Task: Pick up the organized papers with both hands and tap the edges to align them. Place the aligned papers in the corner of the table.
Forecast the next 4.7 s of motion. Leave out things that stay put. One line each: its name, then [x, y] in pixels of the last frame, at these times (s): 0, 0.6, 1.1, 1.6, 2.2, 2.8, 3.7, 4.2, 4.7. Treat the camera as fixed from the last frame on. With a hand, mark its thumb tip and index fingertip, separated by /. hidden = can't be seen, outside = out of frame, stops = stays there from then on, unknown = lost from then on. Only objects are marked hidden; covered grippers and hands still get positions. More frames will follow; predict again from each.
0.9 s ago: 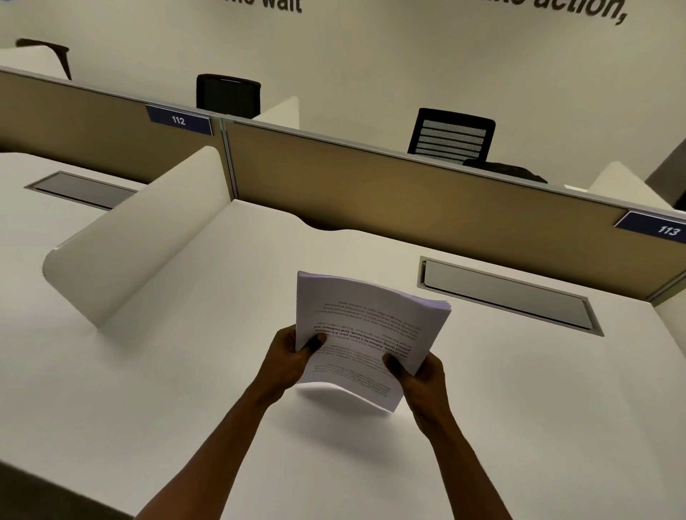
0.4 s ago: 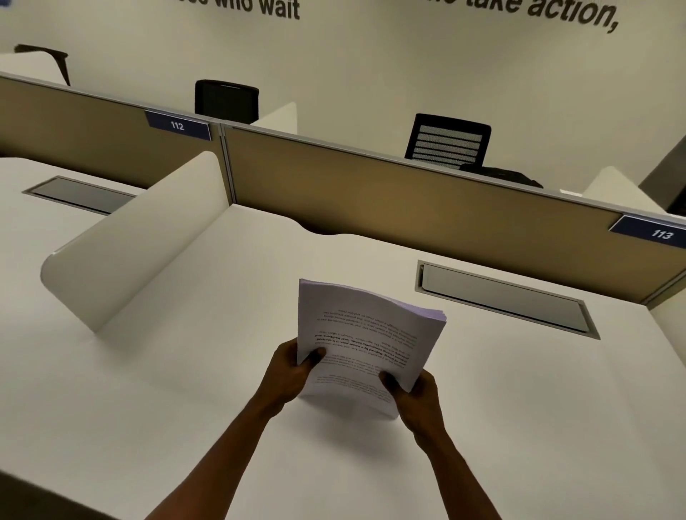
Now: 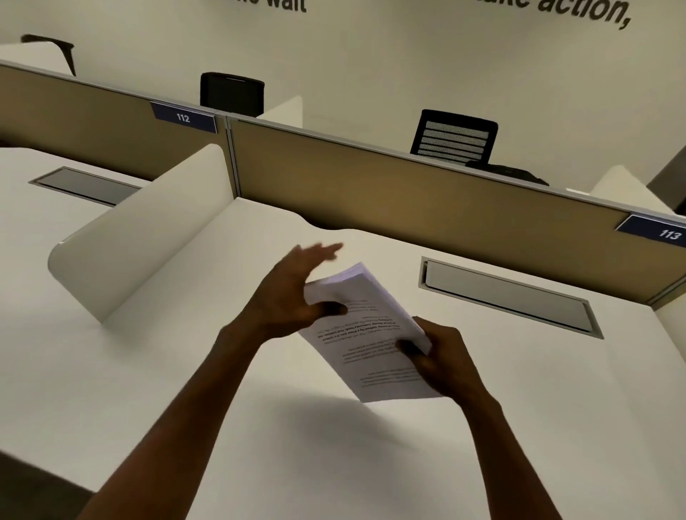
stack of printed white papers: [368, 341] [367, 346] [361, 361] [361, 356] [363, 319] [315, 309] [234, 256] [241, 224] [242, 225]
left hand: [345, 302]/[341, 247] [315, 317]/[316, 318] [306, 343]/[306, 333] [307, 345]/[309, 339] [320, 356]/[323, 346] [264, 287]/[260, 281] [209, 239]/[200, 238] [219, 212]/[213, 209] [221, 218]/[209, 209]
right hand: [402, 342]/[396, 335] [418, 365]/[424, 339] [403, 378]/[410, 359] [401, 380]/[410, 362] [375, 365]/[390, 341] [340, 324]/[347, 300] [256, 259]/[259, 262] [254, 223]/[255, 225] [256, 227]/[264, 231]

